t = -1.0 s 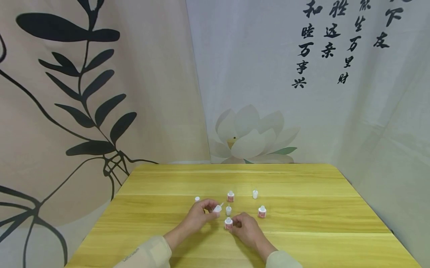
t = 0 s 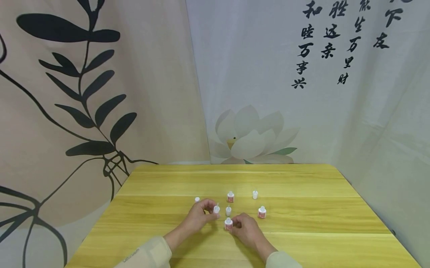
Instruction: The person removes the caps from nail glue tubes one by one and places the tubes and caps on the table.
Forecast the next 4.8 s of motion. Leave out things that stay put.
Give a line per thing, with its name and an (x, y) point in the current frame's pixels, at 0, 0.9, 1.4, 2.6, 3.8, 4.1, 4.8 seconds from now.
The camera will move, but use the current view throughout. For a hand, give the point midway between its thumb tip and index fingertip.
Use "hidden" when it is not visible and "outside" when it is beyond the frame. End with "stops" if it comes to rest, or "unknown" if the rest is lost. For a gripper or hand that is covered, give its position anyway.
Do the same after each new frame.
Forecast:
white glue cap with brush: (216, 210) (216, 211) (216, 212) (217, 219) (217, 223) stops
left hand: (215, 211) (215, 213) (215, 214) (215, 221) (215, 224) stops

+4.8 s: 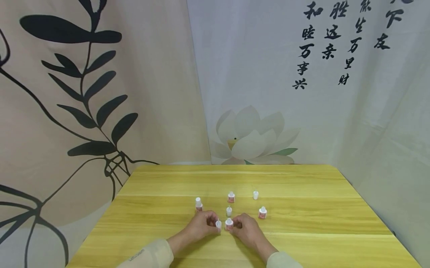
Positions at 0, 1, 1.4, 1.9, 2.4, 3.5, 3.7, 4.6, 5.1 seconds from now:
left hand: (216, 227) (215, 227) (208, 222) (195, 203) (187, 198) (194, 207) stops
right hand: (225, 228) (225, 228) (224, 226) (230, 212) (226, 197) (201, 191) (200, 192) (195, 196) (194, 199)

